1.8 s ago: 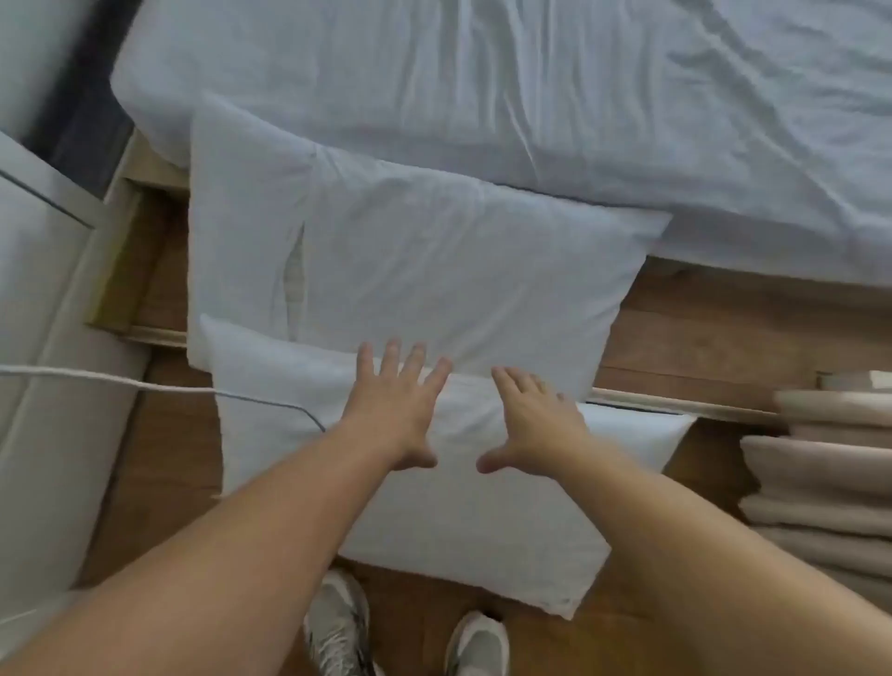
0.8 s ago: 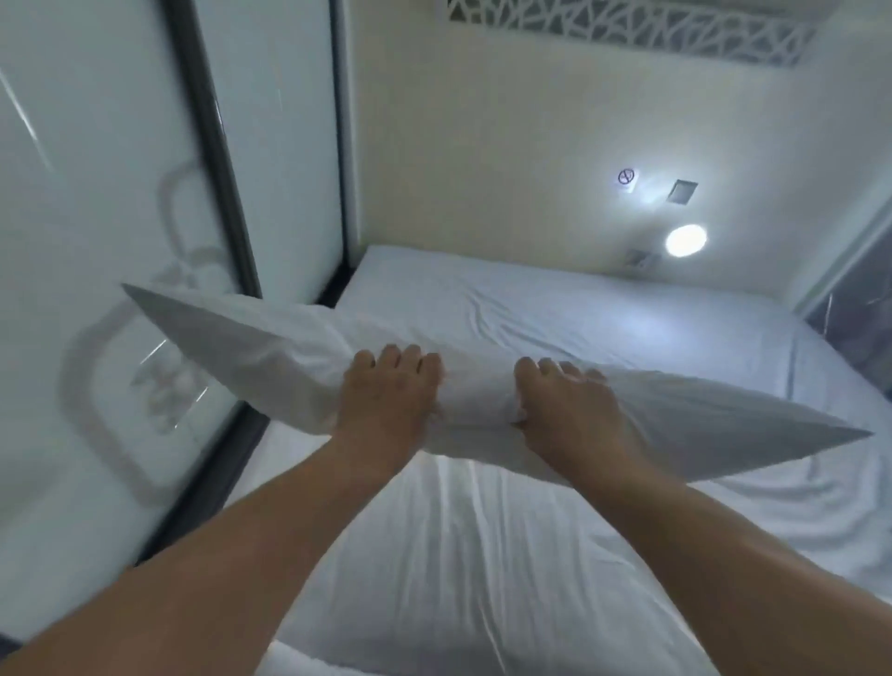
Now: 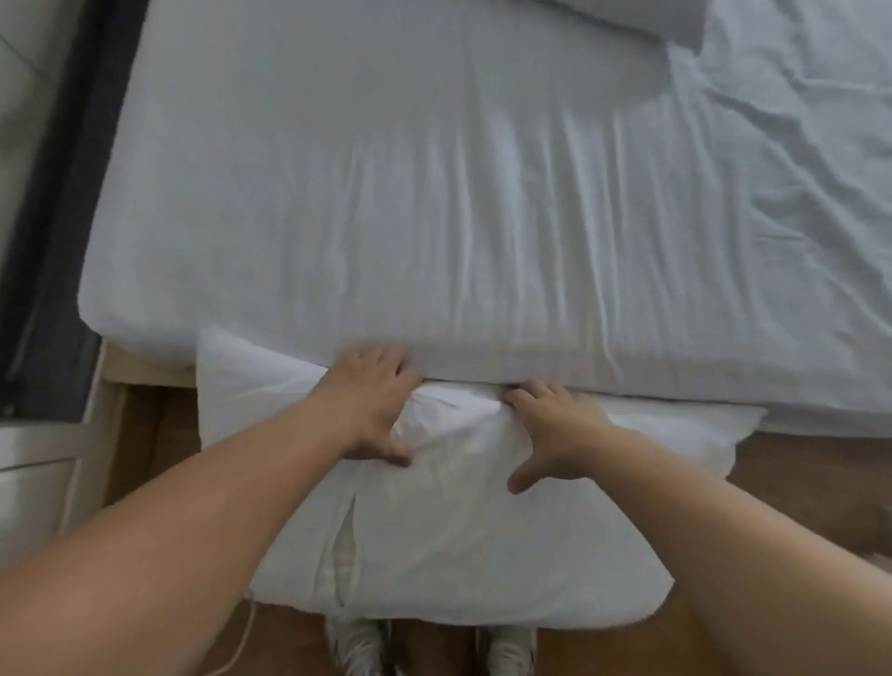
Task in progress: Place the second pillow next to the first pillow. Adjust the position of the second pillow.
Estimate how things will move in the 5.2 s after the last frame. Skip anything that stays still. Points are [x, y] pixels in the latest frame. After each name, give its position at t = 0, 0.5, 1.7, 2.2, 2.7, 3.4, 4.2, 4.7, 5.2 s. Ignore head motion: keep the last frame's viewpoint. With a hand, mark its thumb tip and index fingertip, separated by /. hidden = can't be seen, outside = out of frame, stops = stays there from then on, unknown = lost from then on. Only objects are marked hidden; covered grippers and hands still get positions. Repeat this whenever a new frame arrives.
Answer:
white pillow: [634, 17] [634, 17] [634, 17] [634, 17] outside outside outside outside outside
white pillow: [460, 495] [422, 602] [452, 168] [452, 168] hidden hidden hidden hidden hidden
left hand: [415, 457]/[412, 382] [347, 646]/[362, 580] outside outside outside outside outside outside outside
right hand: [505, 490]/[505, 397] [487, 642]/[479, 606] outside outside outside outside outside outside outside

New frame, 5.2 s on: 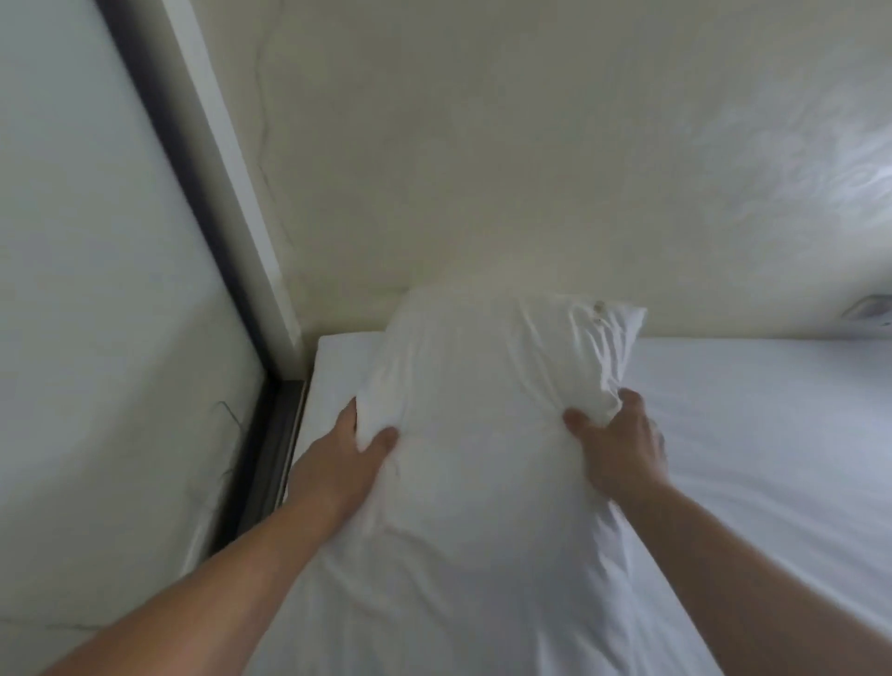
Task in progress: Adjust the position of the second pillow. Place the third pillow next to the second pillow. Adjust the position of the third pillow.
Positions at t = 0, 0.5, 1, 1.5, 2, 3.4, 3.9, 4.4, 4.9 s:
white pillow: [467, 495] [438, 515] [433, 540] stops
left hand: [390, 423]/[351, 390] [390, 519]/[338, 477] [390, 492]/[357, 443] [409, 443]/[391, 408] [416, 628]/[375, 580] outside unknown
right hand: [570, 407]/[619, 393] [491, 526]/[538, 495] [478, 539]/[510, 475] [503, 458]/[528, 427] [503, 615]/[516, 563] outside unknown

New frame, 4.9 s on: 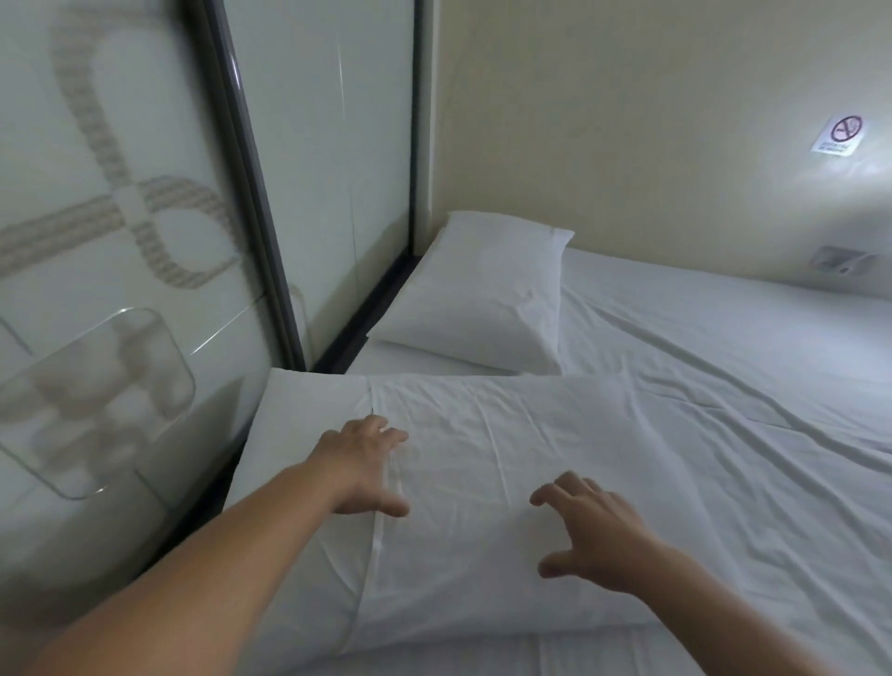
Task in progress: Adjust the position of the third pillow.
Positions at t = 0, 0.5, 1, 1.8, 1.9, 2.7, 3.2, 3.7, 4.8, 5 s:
white pillow: [467, 509] [449, 474] [489, 434] [470, 482] [468, 478] [473, 465] [477, 467] [413, 508] [404, 492] [405, 504]
left hand: [410, 505]/[406, 432] [424, 470]/[415, 410] [460, 367]/[450, 358] [457, 431]/[413, 372] [459, 427]/[416, 383] [466, 387]/[457, 354] [422, 452]/[374, 426] [357, 485]/[296, 464] [330, 434]/[332, 423] [335, 435]/[334, 419]
right hand: [532, 565]/[528, 493] [504, 469]/[497, 382] [516, 503]/[511, 435] [532, 502]/[559, 529] [512, 506]/[545, 522] [527, 440]/[548, 422] [528, 423]/[551, 432] [489, 516]/[531, 544] [499, 504]/[516, 530] [500, 502]/[515, 529]

